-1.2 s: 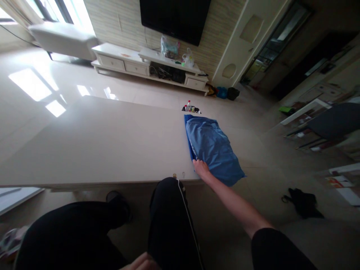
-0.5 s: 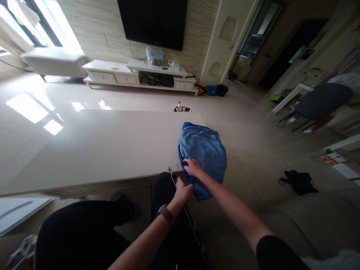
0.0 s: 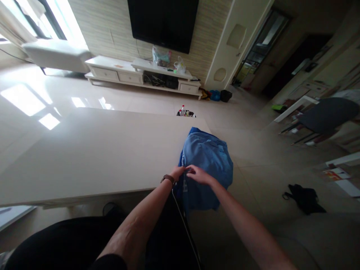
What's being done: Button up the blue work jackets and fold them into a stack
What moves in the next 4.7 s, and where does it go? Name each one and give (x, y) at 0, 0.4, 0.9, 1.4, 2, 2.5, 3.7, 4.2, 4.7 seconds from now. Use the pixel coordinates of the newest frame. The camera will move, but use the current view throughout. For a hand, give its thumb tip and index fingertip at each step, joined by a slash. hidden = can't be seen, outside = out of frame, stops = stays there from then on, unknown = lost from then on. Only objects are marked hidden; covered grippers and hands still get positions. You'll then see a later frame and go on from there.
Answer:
light blue work jacket with yellow stripe: (206, 165) (197, 163) (134, 152) (86, 153) (63, 149) (76, 206) (146, 170) (180, 61) (168, 154)
pile of teal and dark blue work jackets: (182, 156) (176, 154) (128, 114) (86, 111) (77, 146) stops
left hand: (189, 168)/(187, 168) (177, 163)/(177, 162) (104, 150)/(99, 146) (60, 163)/(57, 157) (54, 177)/(67, 170) (11, 183)/(25, 191) (38, 156)/(57, 159) unknown
right hand: (190, 174)/(188, 168) (191, 167)/(195, 158) (124, 149)/(131, 141) (119, 175)/(113, 166) (202, 195)/(201, 191) (119, 245)/(137, 192) (221, 119)/(221, 114) (268, 63)/(259, 59) unknown

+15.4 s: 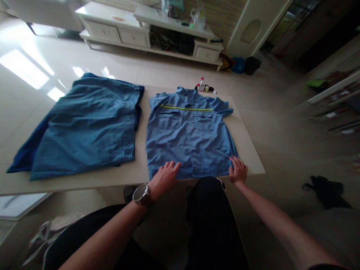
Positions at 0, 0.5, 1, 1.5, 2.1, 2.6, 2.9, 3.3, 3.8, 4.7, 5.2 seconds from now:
left hand: (176, 179)/(181, 164) (176, 180)/(181, 166) (176, 179)/(180, 166) (176, 179)/(180, 166) (176, 179)/(180, 167) (176, 180)/(181, 170) stops

